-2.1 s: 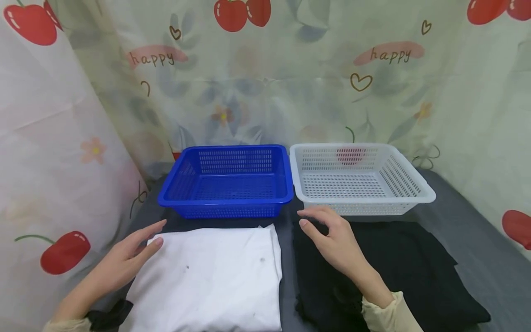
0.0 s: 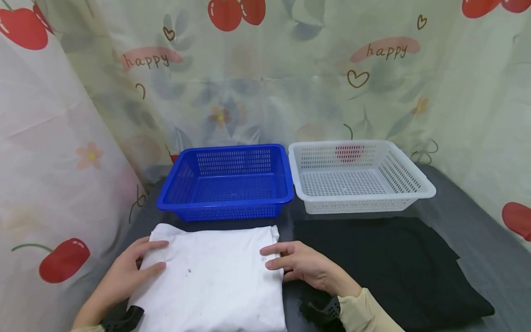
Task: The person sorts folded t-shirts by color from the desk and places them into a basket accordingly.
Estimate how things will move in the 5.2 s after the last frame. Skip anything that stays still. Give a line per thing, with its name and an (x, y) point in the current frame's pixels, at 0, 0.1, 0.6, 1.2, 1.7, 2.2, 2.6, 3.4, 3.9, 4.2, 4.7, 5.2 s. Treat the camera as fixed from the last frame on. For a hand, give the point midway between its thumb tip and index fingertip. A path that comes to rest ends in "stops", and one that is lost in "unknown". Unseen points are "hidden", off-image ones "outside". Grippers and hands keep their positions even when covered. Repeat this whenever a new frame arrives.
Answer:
folded white t-shirt with small stains: (212, 279) (213, 279) (213, 277) (213, 278) (213, 276) (214, 264) (215, 251) (228, 173) (228, 172) (226, 176) (231, 186) (231, 184)
left hand: (173, 250) (172, 248) (169, 243) (178, 259) (176, 253) (173, 241) (168, 232) (186, 159) (195, 154) (193, 160) (204, 164) (200, 193)
right hand: (264, 254) (263, 254) (265, 251) (252, 263) (254, 260) (259, 243) (262, 230) (272, 160) (262, 159) (259, 165) (256, 167) (264, 182)

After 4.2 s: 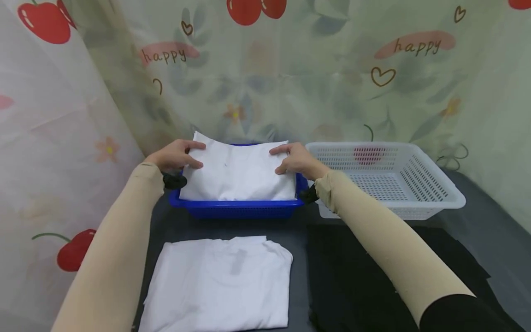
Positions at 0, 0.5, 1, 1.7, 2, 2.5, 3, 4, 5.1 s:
folded white t-shirt with small stains: (239, 174) (242, 186) stops
left hand: (207, 158) (217, 162) (213, 192) (190, 230) (182, 235) (176, 241) (189, 251) (194, 247) (197, 246)
right hand: (273, 165) (270, 166) (278, 184) (284, 231) (281, 240) (275, 240) (268, 247) (261, 253) (266, 255)

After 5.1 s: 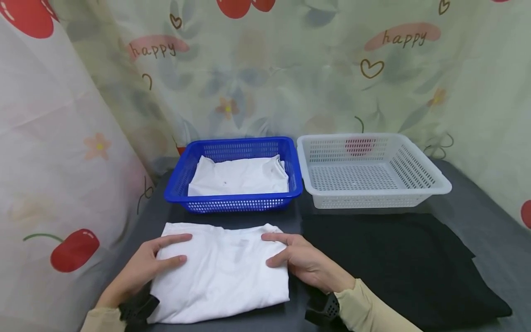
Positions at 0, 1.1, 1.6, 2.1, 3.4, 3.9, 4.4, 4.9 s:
folded white t-shirt with neck label: (222, 271) (236, 222) (237, 167) (238, 168) (240, 177) stops
left hand: (194, 242) (188, 201) (195, 153) (201, 149) (299, 240) (306, 236) (312, 228) (317, 225)
right hand: (263, 247) (284, 199) (281, 151) (275, 154) (414, 218) (437, 222) (429, 225) (420, 222)

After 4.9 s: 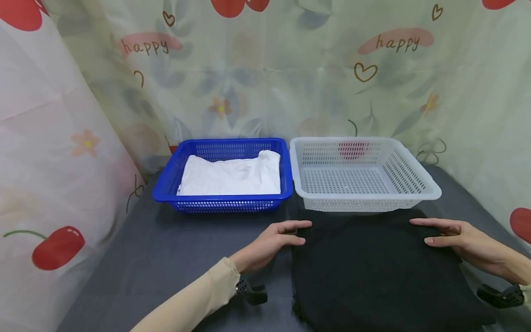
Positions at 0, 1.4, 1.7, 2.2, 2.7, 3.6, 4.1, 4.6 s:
folded black t-shirt: (380, 268) (381, 263) (382, 267) (383, 273) (387, 268) (378, 257) (375, 254) (390, 211)
left hand: (307, 228) (309, 237) (309, 239) (311, 244) (326, 244) (319, 226) (310, 221) (320, 185)
right hand: (410, 227) (415, 224) (414, 227) (411, 238) (415, 233) (413, 218) (416, 208) (440, 172)

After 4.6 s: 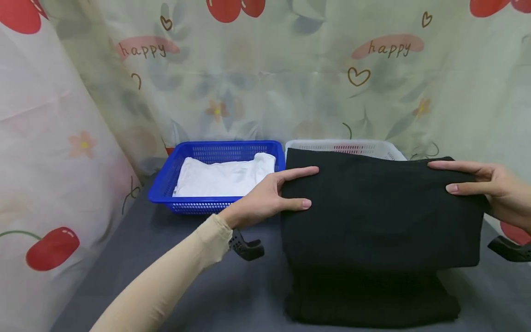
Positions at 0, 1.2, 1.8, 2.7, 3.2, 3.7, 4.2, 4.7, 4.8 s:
folded black t-shirt: (382, 212) (360, 161) (351, 176) stops
folded black crew-neck t-shirt: (370, 295) (370, 295) (370, 295) (370, 295) (370, 295) (373, 272) (366, 258) (359, 248) (360, 246)
left hand: (312, 186) (306, 148) (294, 163) (291, 239) (297, 255) (315, 255) (307, 247) (301, 242) (301, 241)
right hand: (430, 174) (390, 136) (395, 152) (419, 237) (411, 241) (399, 252) (398, 243) (398, 234) (401, 232)

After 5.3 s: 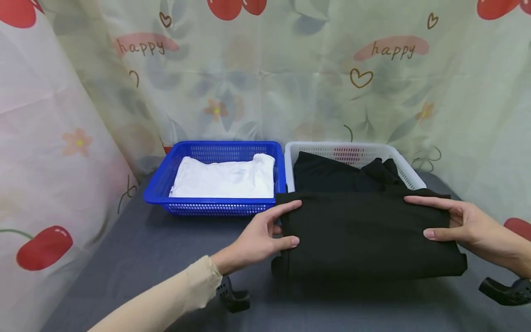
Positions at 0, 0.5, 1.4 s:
folded black crew-neck t-shirt: (368, 235) (365, 179) (353, 179)
left hand: (300, 219) (304, 164) (307, 162)
right hand: (409, 212) (399, 163) (382, 167)

